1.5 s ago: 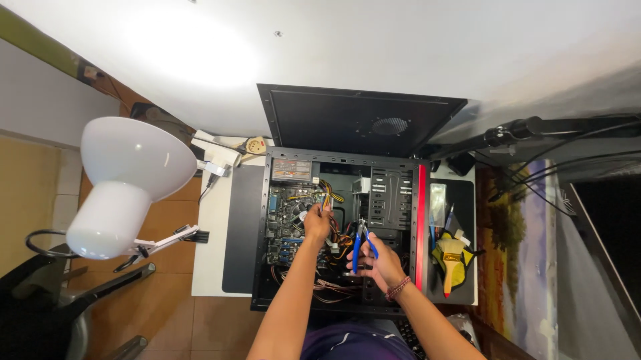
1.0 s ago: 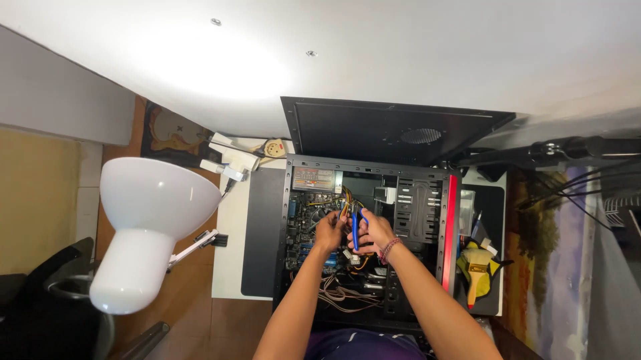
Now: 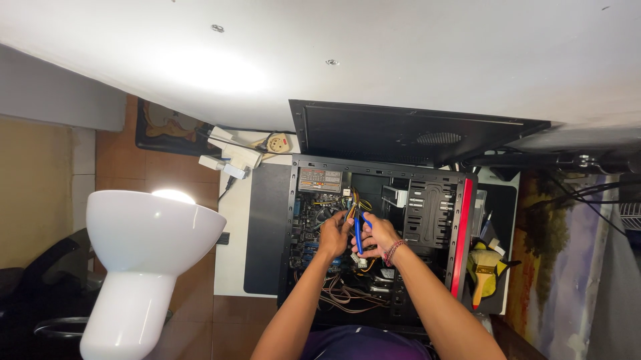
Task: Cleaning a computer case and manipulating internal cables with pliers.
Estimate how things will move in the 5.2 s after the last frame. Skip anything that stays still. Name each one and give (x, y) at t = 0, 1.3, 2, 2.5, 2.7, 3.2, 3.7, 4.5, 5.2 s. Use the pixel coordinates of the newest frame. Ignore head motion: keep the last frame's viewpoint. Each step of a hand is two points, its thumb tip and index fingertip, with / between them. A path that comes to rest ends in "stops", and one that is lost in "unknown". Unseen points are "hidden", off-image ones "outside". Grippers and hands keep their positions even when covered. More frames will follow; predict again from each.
blue-handled pliers: (362, 228) (364, 226) (362, 215) (372, 221) (381, 237) (358, 211) (360, 210) (371, 209) (387, 238)
left hand: (352, 219)/(350, 213) (353, 219)/(353, 213) (353, 219)/(354, 215) (353, 218)/(353, 214) (355, 224)/(349, 214) (327, 239)/(320, 225) (324, 222)/(322, 215) (337, 209)/(338, 203) (362, 230)/(365, 225)
right hand: (367, 212)/(369, 232) (370, 206)/(362, 225) (367, 202)/(363, 227) (380, 209)/(373, 239) (391, 224)/(381, 255) (349, 227)/(362, 209) (354, 222)/(361, 202) (365, 221)/(374, 205) (371, 248)/(373, 237)

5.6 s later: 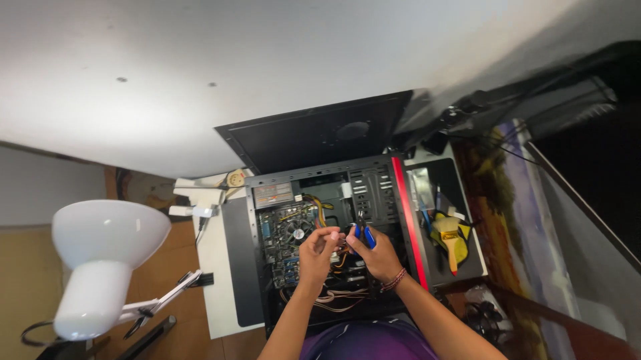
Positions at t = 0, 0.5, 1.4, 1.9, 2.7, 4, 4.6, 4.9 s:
blue-handled pliers: (363, 233) (446, 225) (438, 235) (436, 222) (305, 230) (287, 257) (341, 248) (351, 254)
bundle of multicolored power cables: (322, 214) (322, 214) (324, 225) (321, 225) (274, 211) (274, 211) (295, 220) (306, 223)
left hand: (335, 233)/(338, 229) (309, 238)/(310, 236) (323, 225)/(321, 224) (325, 230)/(314, 222) (277, 217)/(273, 206) (275, 225)/(276, 214) (305, 223)/(299, 224) (316, 223)/(318, 225)
right hand: (349, 238)/(351, 241) (432, 225)/(436, 225) (430, 237)/(435, 235) (424, 220)/(424, 220) (308, 215)/(298, 230) (289, 242)/(281, 259) (343, 236)/(332, 250) (353, 241)/(341, 256)

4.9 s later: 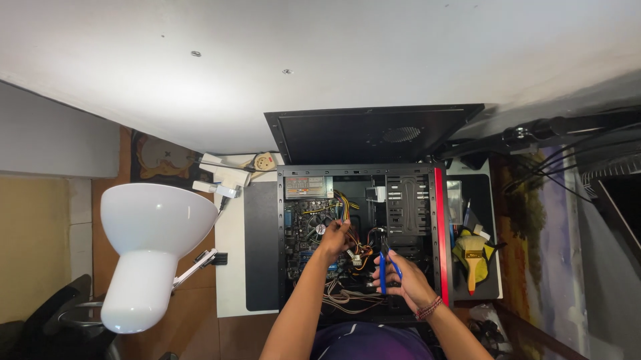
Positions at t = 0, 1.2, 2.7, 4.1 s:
blue-handled pliers: (388, 263) (372, 268) (364, 255) (395, 258)
left hand: (348, 221)/(348, 223) (358, 245)/(358, 241) (355, 246)/(355, 242) (349, 249)/(348, 242)
right hand: (393, 250)/(376, 262) (368, 260)/(367, 271) (359, 254)/(367, 261) (386, 255)/(392, 275)

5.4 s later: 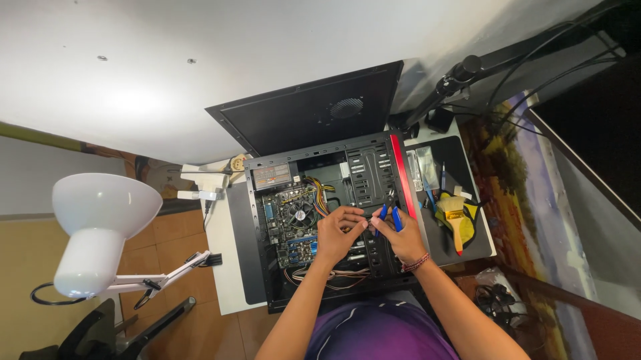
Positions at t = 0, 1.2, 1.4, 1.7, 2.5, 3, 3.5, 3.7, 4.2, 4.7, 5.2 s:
blue-handled pliers: (390, 212) (441, 216) (441, 220) (440, 223) (451, 212) (357, 222) (350, 223) (348, 225) (330, 216) (350, 225) (336, 263)
bundle of multicolored power cables: (322, 203) (329, 212) (326, 213) (326, 214) (323, 213) (326, 212) (324, 216) (323, 216) (317, 212) (317, 219) (323, 215)
left hand: (365, 222)/(360, 213) (335, 221)/(330, 226) (328, 221)/(325, 226) (325, 222)/(325, 229) (325, 225)/(324, 227) (327, 238)/(329, 225) (326, 241)/(325, 231) (317, 244)/(318, 232) (327, 248)/(319, 237) (313, 242)/(308, 238) (326, 240)/(325, 233)
right hand: (374, 222)/(374, 216) (429, 221)/(435, 218) (429, 225)/(433, 222) (429, 229)/(437, 227) (441, 212)/(447, 208) (350, 228)/(350, 225) (345, 230)/(343, 227) (341, 231)/(340, 229) (325, 226)/(323, 223) (346, 224)/(342, 229) (337, 260)/(329, 265)

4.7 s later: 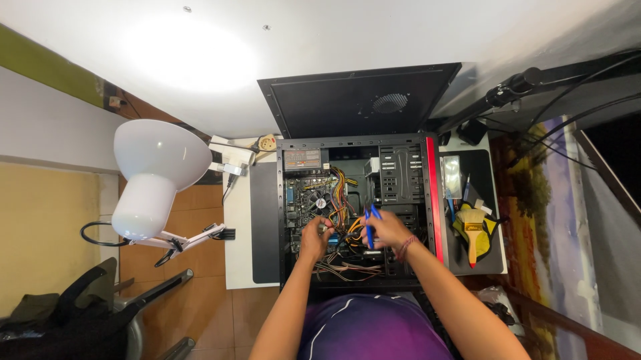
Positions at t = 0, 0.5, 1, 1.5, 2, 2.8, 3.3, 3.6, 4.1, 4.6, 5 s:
blue-handled pliers: (372, 218) (352, 254) (347, 256) (338, 249) stops
left hand: (332, 230)/(328, 225) (343, 230)/(342, 223) (350, 229)/(342, 224) (341, 226)/(334, 222) (339, 227)/(331, 223) (338, 222)/(338, 216) stops
right hand: (368, 217)/(363, 221) (354, 251)/(345, 255) (350, 254)/(340, 256) (339, 250)/(331, 249) (336, 251)/(328, 250) (337, 250)/(327, 246) (342, 250)/(333, 247) (339, 248)/(331, 249) (337, 244)/(328, 250) (333, 247)/(328, 246) (340, 243)/(332, 248)

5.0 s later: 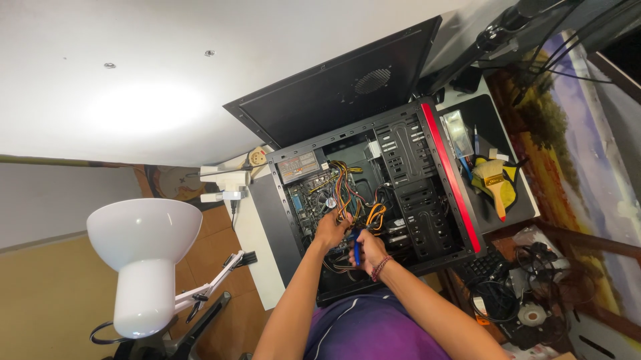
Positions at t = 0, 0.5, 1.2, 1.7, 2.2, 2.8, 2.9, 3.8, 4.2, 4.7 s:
blue-handled pliers: (357, 243) (359, 244) (361, 244) (379, 245) (384, 228) (347, 199) stops
left hand: (351, 218)/(346, 213) (351, 218)/(346, 215) (351, 216)/(346, 212) (350, 216)/(347, 214) (338, 221)/(345, 220) (370, 238)/(359, 217) (356, 237)/(359, 222) (344, 234)/(352, 213) (345, 232)/(352, 220) (348, 226)/(350, 225)
right hand: (358, 238)/(352, 245) (362, 231)/(355, 246) (363, 230)/(358, 247) (382, 233)/(375, 249) (376, 235)/(375, 234) (355, 214)/(354, 193) (360, 211)/(355, 192) stops

